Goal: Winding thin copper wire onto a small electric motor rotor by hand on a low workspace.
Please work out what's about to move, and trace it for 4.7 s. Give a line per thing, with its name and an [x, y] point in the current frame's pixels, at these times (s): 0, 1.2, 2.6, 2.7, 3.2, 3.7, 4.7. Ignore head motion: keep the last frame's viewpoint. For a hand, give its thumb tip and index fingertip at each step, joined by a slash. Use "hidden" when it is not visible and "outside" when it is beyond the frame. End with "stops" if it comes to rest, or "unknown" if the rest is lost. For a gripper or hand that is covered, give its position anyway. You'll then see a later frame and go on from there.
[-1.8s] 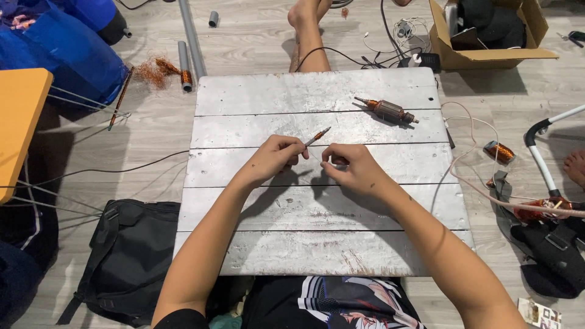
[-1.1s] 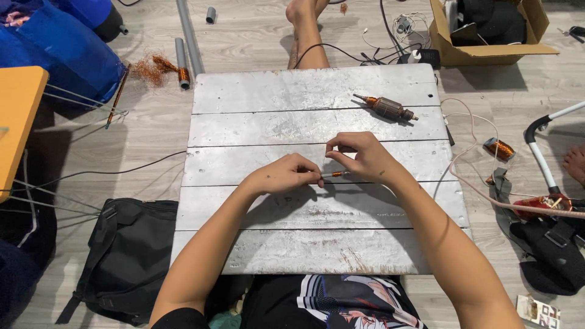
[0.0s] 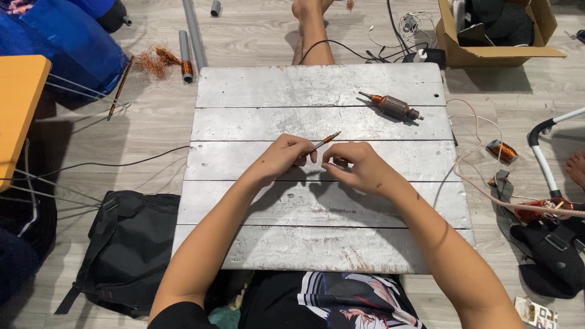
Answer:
thin metal rod wound with copper wire: [324, 141] [327, 149] [336, 165] [337, 170] [323, 157] [330, 154] [341, 186]
left hand: [312, 148]/[310, 161] [313, 155]/[318, 166] [321, 168]/[319, 185] [322, 171]/[321, 187] [316, 162]/[319, 167] [315, 159]/[320, 168] [324, 185]/[324, 195]

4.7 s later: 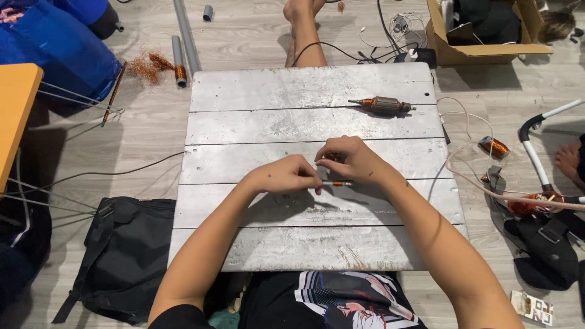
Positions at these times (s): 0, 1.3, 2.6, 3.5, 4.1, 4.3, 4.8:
thin metal rod wound with copper wire: [335, 184] [317, 147] [316, 135] [318, 133] [335, 173] [321, 146] [330, 159]
electric motor rotor with copper windings: [384, 106] [388, 115] [397, 118] [397, 114] [389, 109] stops
left hand: [317, 183]/[318, 194] [305, 154]/[308, 164] [302, 147]/[305, 156] [307, 144]/[306, 156] [322, 177]/[319, 184] [313, 152]/[310, 162] [317, 163]/[314, 174]
right hand: [320, 161]/[318, 160] [319, 163]/[319, 160] [321, 161]/[317, 157] [323, 157]/[322, 156] [326, 152]/[329, 150] [324, 159]/[325, 157] [324, 160]/[323, 159]

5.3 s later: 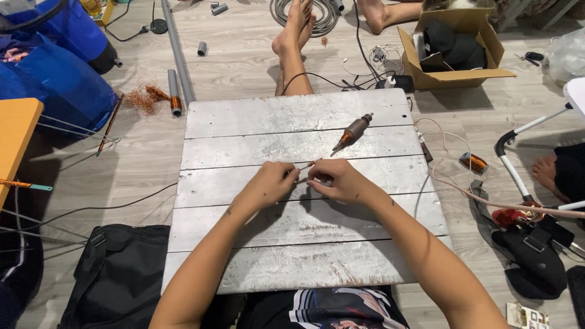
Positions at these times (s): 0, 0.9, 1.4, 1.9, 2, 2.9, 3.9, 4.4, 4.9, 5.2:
thin metal rod wound with copper wire: [307, 165] [301, 158] [305, 187] [313, 181] [319, 202] [308, 178] [315, 185] [314, 156] [318, 201] [315, 210]
left hand: [296, 173]/[296, 182] [286, 168]/[288, 178] [296, 193]/[294, 203] [296, 185]/[300, 192] [300, 203]/[305, 208] [294, 178]/[296, 190] [302, 188]/[303, 199] [300, 165]/[303, 178] [305, 202]/[300, 213] [299, 210]/[298, 219]

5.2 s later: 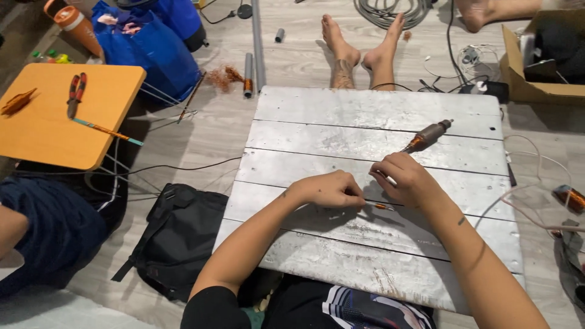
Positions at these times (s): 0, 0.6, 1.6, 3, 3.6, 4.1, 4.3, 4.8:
thin metal rod wound with copper wire: [378, 206] [362, 149] [363, 154] [373, 182] [369, 165] [363, 179] [362, 156] [372, 197]
left hand: [362, 202]/[358, 212] [347, 158]/[349, 166] [347, 163]/[346, 175] [354, 181]/[356, 182] [351, 167]/[356, 174] [347, 181]/[350, 185] [346, 163]/[346, 171] [351, 193]/[352, 205]
right hand: [374, 173]/[373, 168] [367, 184]/[370, 180] [362, 188]/[363, 183] [373, 164]/[372, 160] [366, 172]/[364, 166] [363, 181]/[365, 178] [362, 185]/[364, 184] [369, 171]/[369, 170]

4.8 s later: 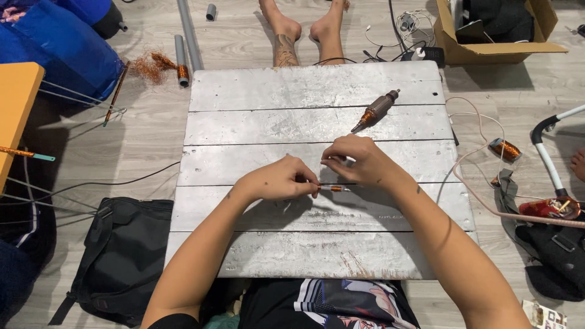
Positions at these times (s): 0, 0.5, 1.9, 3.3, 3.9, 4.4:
thin metal rod wound with copper wire: [333, 188] [320, 140] [332, 174] [317, 132] [319, 155] [339, 191]
left hand: [311, 187]/[313, 199] [302, 152]/[304, 159] [311, 182]/[316, 186] [302, 145]/[304, 153] [310, 164]/[306, 174] [315, 190]/[316, 200]
right hand: [327, 160]/[326, 160] [320, 175]/[323, 173] [328, 152]/[327, 152] [326, 164]/[326, 163] stops

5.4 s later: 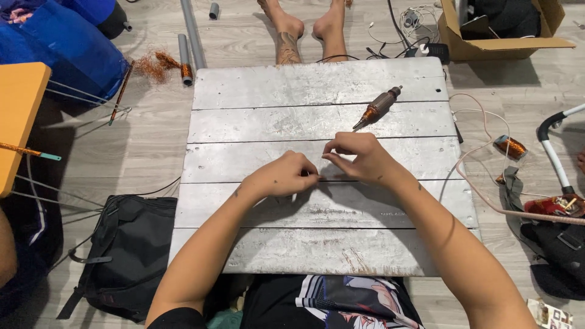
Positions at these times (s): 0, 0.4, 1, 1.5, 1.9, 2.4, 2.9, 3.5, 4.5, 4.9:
thin metal rod wound with copper wire: [332, 177] [321, 134] [320, 139] [336, 180] [323, 141] [336, 161] [324, 144] [340, 178] [340, 173] [322, 155]
left hand: [313, 179]/[315, 187] [304, 147]/[307, 159] [305, 152]/[305, 161] [317, 181]/[316, 189] [310, 152]/[306, 159] [320, 164]/[319, 175] [311, 153]/[309, 160] [325, 179]/[321, 188] [320, 177]/[322, 184] [314, 164]/[313, 167]
right hand: [327, 152]/[326, 153] [325, 166]/[324, 162] [327, 161]/[326, 158] [328, 156]/[327, 155] [324, 162]/[324, 159] [331, 158]/[327, 152] [329, 161]/[329, 158] [332, 154]/[330, 152] [333, 155]/[332, 152] [328, 160]/[325, 157]

